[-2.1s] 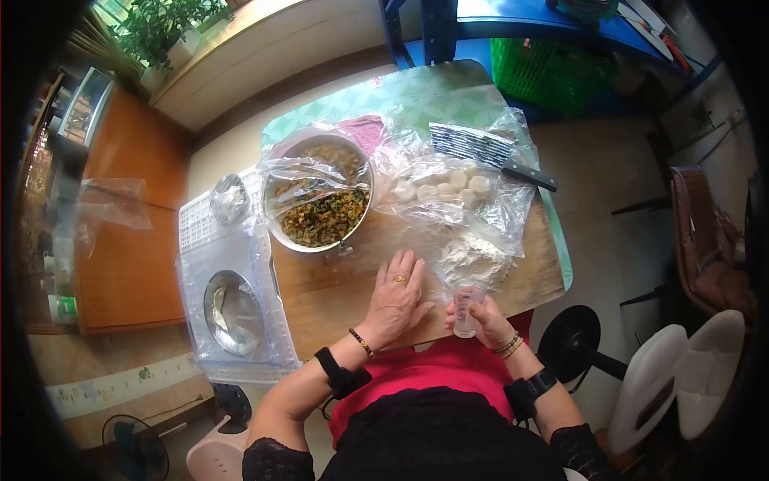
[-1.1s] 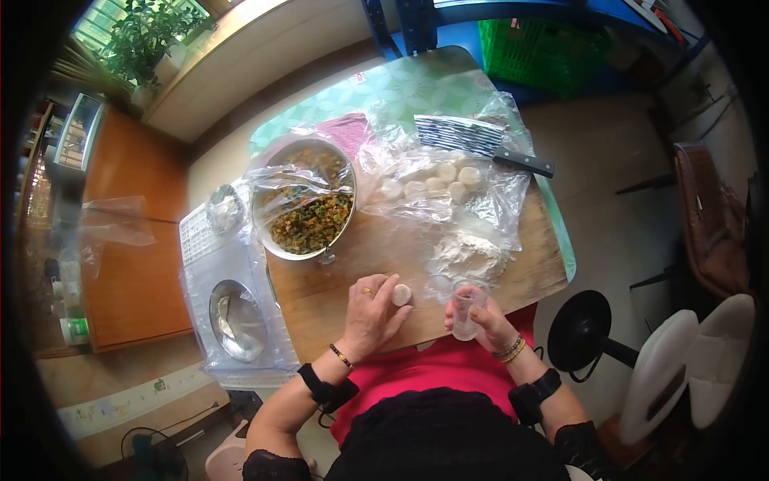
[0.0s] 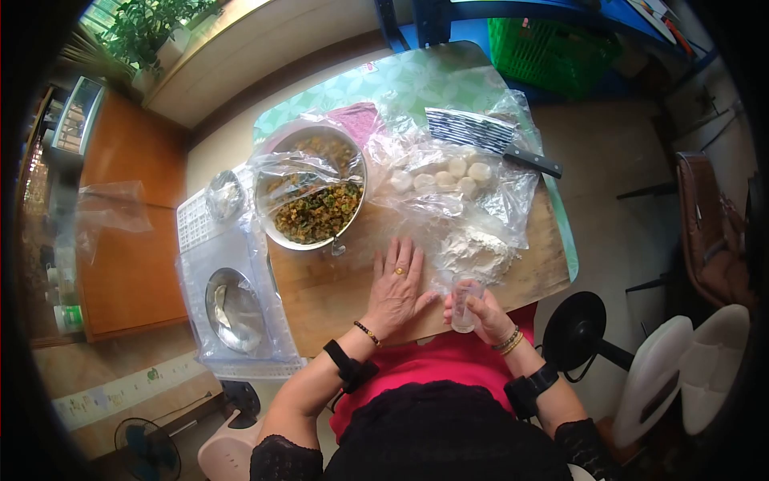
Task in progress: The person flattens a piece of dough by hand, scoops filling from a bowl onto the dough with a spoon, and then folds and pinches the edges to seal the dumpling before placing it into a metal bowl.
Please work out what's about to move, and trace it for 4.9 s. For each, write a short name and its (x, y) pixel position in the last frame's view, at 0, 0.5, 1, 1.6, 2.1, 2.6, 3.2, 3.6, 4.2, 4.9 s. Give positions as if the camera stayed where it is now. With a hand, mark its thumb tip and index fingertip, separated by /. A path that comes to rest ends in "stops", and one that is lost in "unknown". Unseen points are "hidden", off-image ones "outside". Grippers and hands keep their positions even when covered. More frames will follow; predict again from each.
round white piece of dough: hidden hidden hidden (399, 288) (438, 275) (412, 281) (404, 287) (406, 287) (401, 293) (394, 300)
small clear plastic bottle: (465, 305) (466, 307) (466, 306) (467, 311) (466, 307) (466, 307) (466, 311) (465, 308) (464, 307) (409, 305)
left hand: (434, 295)/(418, 249) (418, 248)/(397, 218) (418, 246)/(397, 219) (393, 274)/(381, 249) (434, 273)/(427, 262) (404, 292)/(408, 282) (413, 310)/(397, 270) (409, 303)/(404, 276) (404, 295)/(403, 267) (372, 327)/(374, 308)
right hand: (469, 300)/(456, 287) (470, 300)/(456, 286) (469, 302)/(453, 282) (469, 305)/(453, 288) (466, 303)/(451, 287) (462, 302)/(453, 288) (463, 307)/(453, 289) (463, 305)/(453, 287) (464, 304)/(452, 285) (405, 323)/(398, 281)

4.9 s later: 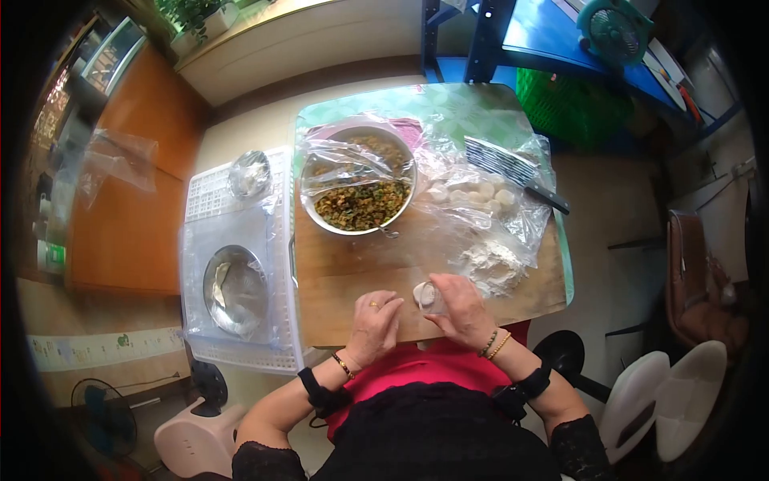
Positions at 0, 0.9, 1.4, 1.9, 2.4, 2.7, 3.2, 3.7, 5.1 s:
round white piece of dough: (424, 293) (417, 289) (413, 287) (413, 284) (406, 289) (400, 290) (394, 291) (408, 289) (394, 289)
small clear plastic bottle: (437, 299) (418, 286) (432, 275) (435, 250) (421, 265) (424, 265) (429, 265) (434, 265) (421, 250)
left hand: (394, 319)/(401, 301) (401, 310)/(396, 289) (409, 298)/(404, 282) (432, 329)/(431, 302) (422, 347)/(418, 314) (420, 352)/(416, 316) (415, 351)/(407, 316) (426, 334)/(412, 296) (415, 342)/(400, 303)
right hand: (429, 316)/(433, 275) (407, 293)/(412, 253) (423, 286)/(425, 245) (423, 261)/(438, 221) (409, 274)/(415, 233) (397, 295)/(394, 255) (393, 293)/(390, 255) (424, 269)/(437, 228) (403, 256)/(420, 218)

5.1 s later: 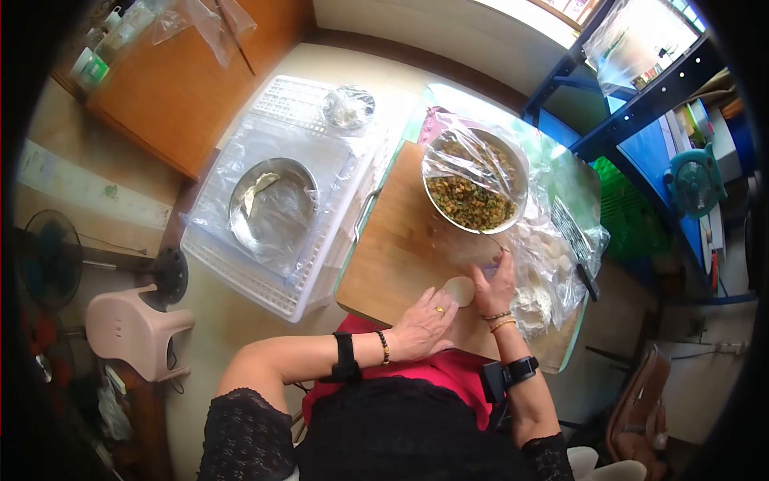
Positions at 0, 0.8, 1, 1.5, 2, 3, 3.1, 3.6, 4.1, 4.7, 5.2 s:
small clear plastic bottle: (490, 269) (493, 284) (482, 286) (476, 283) (472, 276) (470, 299) (466, 296) (459, 295) (497, 293) (476, 303) (466, 299)
left hand: (448, 346)/(455, 305) (461, 355)/(469, 318) (454, 357)/(464, 322) (449, 355)/(458, 318) (447, 346)/(453, 307) (449, 357)/(456, 325) (443, 358)/(452, 324) (438, 357)/(447, 322) (459, 355)/(470, 320) (452, 359)/(463, 323) (450, 354)/(456, 318)
right hand: (472, 266)/(504, 243) (479, 287)/(506, 258) (466, 287)/(494, 257) (463, 284)/(488, 255) (457, 275)/(483, 246) (454, 305)/(477, 271) (452, 299)/(475, 268) (444, 296)/(463, 264) (487, 295)/(514, 265) (465, 300)/(494, 271) (455, 300)/(479, 266)

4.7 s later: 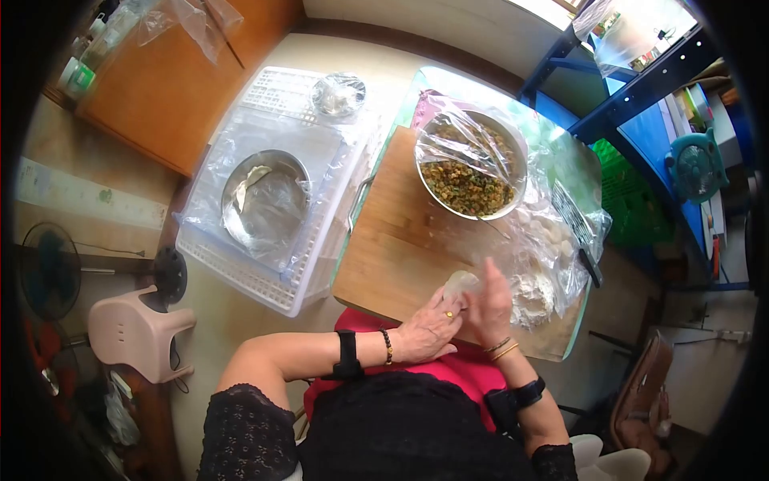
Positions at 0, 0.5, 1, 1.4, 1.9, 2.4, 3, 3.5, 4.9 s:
round white piece of dough: (460, 289) (454, 286) (464, 287) (468, 288) (463, 287) (456, 284) (468, 284) (460, 284) (476, 285)
small clear plastic bottle: (476, 292) (466, 288) (495, 272) (499, 266) (494, 257) (487, 260) (488, 277) (476, 275) (507, 261)
right hand: (464, 290)/(494, 259) (455, 290)/(478, 254) (484, 280)/(510, 247) (481, 268)/(512, 243) (476, 261)/(506, 233) (466, 265)/(494, 237) (469, 277)/(501, 245) (458, 275)/(487, 244) (486, 261)/(520, 235)

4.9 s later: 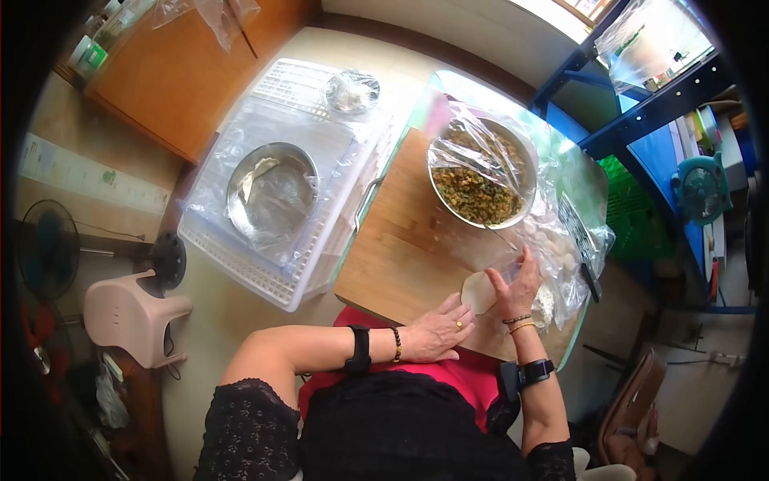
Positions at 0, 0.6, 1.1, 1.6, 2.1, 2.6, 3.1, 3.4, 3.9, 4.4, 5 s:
round white piece of dough: (478, 292) (474, 290) (459, 281) (453, 284) (444, 281) (438, 282) (466, 292) (467, 292) (450, 283) (454, 282) (447, 277)
small clear plastic bottle: (511, 271) (505, 264) (476, 281) (463, 289) (483, 281) (490, 257) (481, 305) (494, 275) (497, 268) stops
left hand: (456, 357)/(471, 325) (456, 351)/(468, 318) (447, 351)/(454, 317) (442, 343)/(452, 311) (437, 339)/(447, 305) (432, 327)/(437, 293) (443, 344)/(462, 319) (442, 344)/(461, 318) (433, 344)/(450, 315) (443, 333)/(455, 301) (448, 326)/(451, 291)
right hand: (489, 269)/(525, 246) (487, 262)/(519, 241) (463, 280)/(488, 253) (455, 295)/(478, 260) (473, 275)/(498, 247) (468, 256)/(499, 233) (468, 306)/(496, 276) (471, 273)/(512, 247) (450, 295)/(473, 258) (479, 265)/(505, 239) (481, 264)/(509, 236)

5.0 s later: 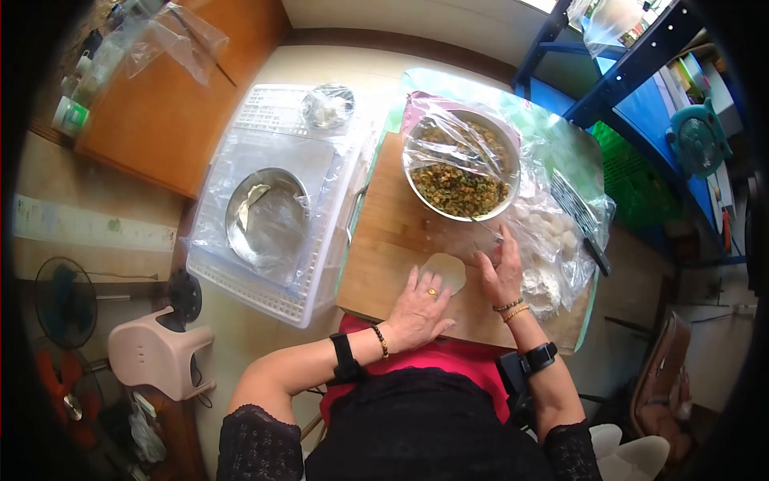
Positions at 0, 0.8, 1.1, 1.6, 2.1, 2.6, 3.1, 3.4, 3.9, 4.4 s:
round white piece of dough: (443, 274) (453, 283) (446, 280) (470, 288) (471, 285) (460, 280) (449, 276) (443, 273) (465, 285) (454, 285)
small clear plastic bottle: (493, 255) (474, 279) (479, 250) (496, 275) (501, 254) (480, 264) (462, 280) (494, 246) (475, 285) (464, 288)
left hand: (451, 323)/(448, 288) (453, 340)/(458, 303) (453, 334)/(453, 294) (457, 336)/(466, 304) (456, 345)/(464, 313) (452, 342)/(459, 307) (444, 340)/(453, 305) (447, 328)/(450, 292) (454, 346)/(468, 315) (451, 342)/(457, 310)
right hand: (476, 257)/(500, 224) (462, 280)/(481, 243) (458, 257)/(482, 225) (485, 282)/(505, 244) (475, 262)/(512, 223) (460, 268)/(487, 234) (453, 282)/(467, 246) (478, 247)/(506, 216) (465, 287)/(485, 254) (456, 287)/(476, 251)

